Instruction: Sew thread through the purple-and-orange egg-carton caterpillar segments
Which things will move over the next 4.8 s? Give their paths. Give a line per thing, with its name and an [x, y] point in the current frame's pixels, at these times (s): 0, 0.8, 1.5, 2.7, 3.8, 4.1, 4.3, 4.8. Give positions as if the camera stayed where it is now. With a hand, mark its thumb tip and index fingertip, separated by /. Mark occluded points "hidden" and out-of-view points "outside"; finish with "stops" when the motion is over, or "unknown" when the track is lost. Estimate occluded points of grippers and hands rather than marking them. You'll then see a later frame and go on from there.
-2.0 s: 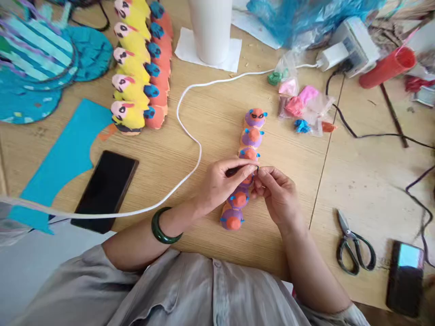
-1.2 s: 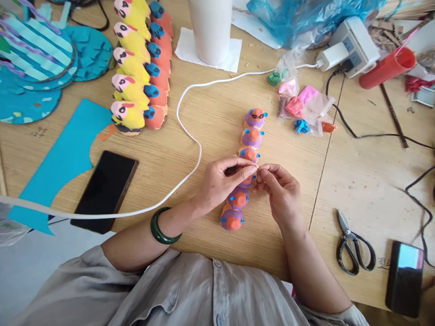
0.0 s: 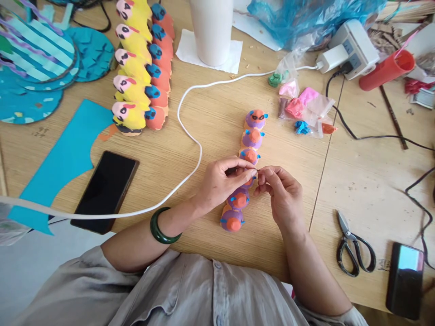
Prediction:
tiny black clay piece: [258, 171] hidden hidden [259, 167] [260, 169] [265, 155] [260, 143] [261, 121]
left hand: [257, 172]/[255, 172] [255, 165]/[253, 167] [255, 165]/[254, 167] [255, 168]/[258, 169] [254, 168]/[260, 168] [246, 157]/[253, 153] [247, 158]/[253, 158] [246, 158]/[254, 159]
right hand: [265, 167]/[258, 176] [261, 175]/[253, 161] [264, 174]/[255, 166] [270, 169]/[264, 166] [261, 169]/[260, 174] [264, 154]/[264, 161] [258, 141]/[258, 150] [262, 122]/[259, 127]

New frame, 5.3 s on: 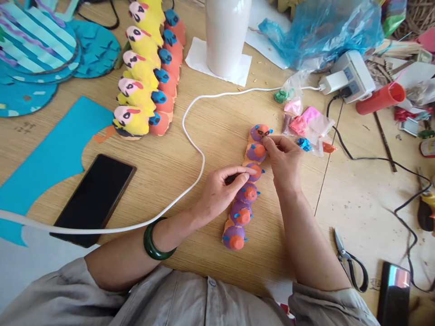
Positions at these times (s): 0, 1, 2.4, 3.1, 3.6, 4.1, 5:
black clay lump: [231, 179] [231, 179] [256, 189] [272, 179] [268, 186] [261, 189] [264, 197]
left hand: [250, 173]/[257, 174] [250, 173]/[257, 174] [269, 202]/[279, 171] [255, 188]/[267, 176] [265, 196]/[273, 182] [262, 189]/[264, 185] [267, 200]/[275, 189]
right hand: [264, 138]/[262, 142] [263, 137]/[263, 147] [259, 190]/[256, 185] [273, 182]/[273, 178] [267, 189]/[277, 179] [262, 197]/[266, 187] [270, 199]/[266, 199]

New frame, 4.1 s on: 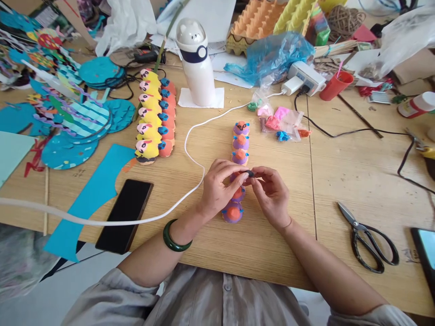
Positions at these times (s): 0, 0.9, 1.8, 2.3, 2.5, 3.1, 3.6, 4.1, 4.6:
left hand: [248, 173]/[250, 170] [255, 181]/[258, 170] [252, 180]/[256, 175] [252, 180]/[258, 175] [256, 181]/[257, 178] [236, 164]/[239, 150] [232, 167]/[232, 180] [252, 179]/[258, 174] [252, 182]/[258, 178]
right hand: [251, 180]/[253, 172] [258, 180]/[256, 183] [255, 185]/[257, 176] [255, 183]/[255, 180] [254, 184]/[254, 183] [261, 176]/[258, 178] [259, 176]/[256, 175] [260, 178]/[257, 181] [264, 176]/[264, 191]

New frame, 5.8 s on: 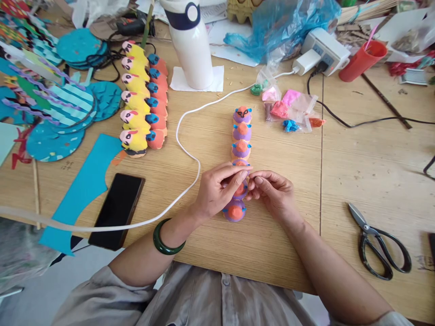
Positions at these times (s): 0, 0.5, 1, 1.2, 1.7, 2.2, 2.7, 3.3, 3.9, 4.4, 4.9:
left hand: [247, 173]/[255, 171] [246, 174]/[254, 170] [247, 174]/[255, 173] [253, 181]/[258, 176] [247, 175]/[254, 173] [251, 179]/[261, 178] [251, 180]/[253, 179] [241, 165]/[245, 166] [232, 153]/[234, 154] stops
right hand: [256, 178]/[250, 177] [253, 180]/[252, 172] [265, 171]/[259, 188] [263, 173]/[258, 187] [256, 177]/[249, 184] [251, 181]/[248, 182] [262, 175]/[249, 184] [258, 176]/[252, 178] [261, 172]/[260, 174] [263, 170]/[262, 171] [263, 171]/[263, 168]

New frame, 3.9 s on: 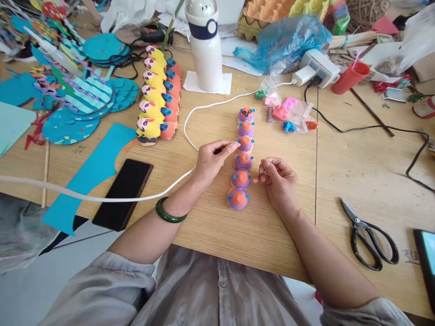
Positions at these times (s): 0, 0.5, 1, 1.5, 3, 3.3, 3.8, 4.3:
left hand: [238, 144]/[239, 146] [236, 145]/[240, 149] [238, 146]/[241, 149] [239, 148]/[241, 152] [245, 154]/[243, 153] [245, 168]/[246, 167] [242, 163]/[248, 162] [243, 137]/[248, 143]
right hand: [264, 160]/[262, 164] [265, 159]/[264, 162] [265, 160]/[265, 160] [276, 154]/[271, 166] [265, 157]/[263, 165] [263, 159]/[264, 163] [274, 156]/[269, 162] [274, 153]/[270, 159]

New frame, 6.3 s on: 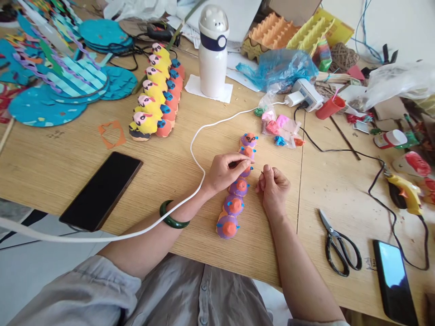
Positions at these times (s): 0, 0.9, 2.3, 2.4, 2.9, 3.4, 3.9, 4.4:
left hand: [251, 161]/[256, 163] [259, 171]/[260, 172] [256, 165]/[259, 165] [258, 169]/[261, 166] [258, 165]/[256, 171] [257, 163]/[257, 171] [256, 166]/[260, 169] [256, 167]/[260, 169]

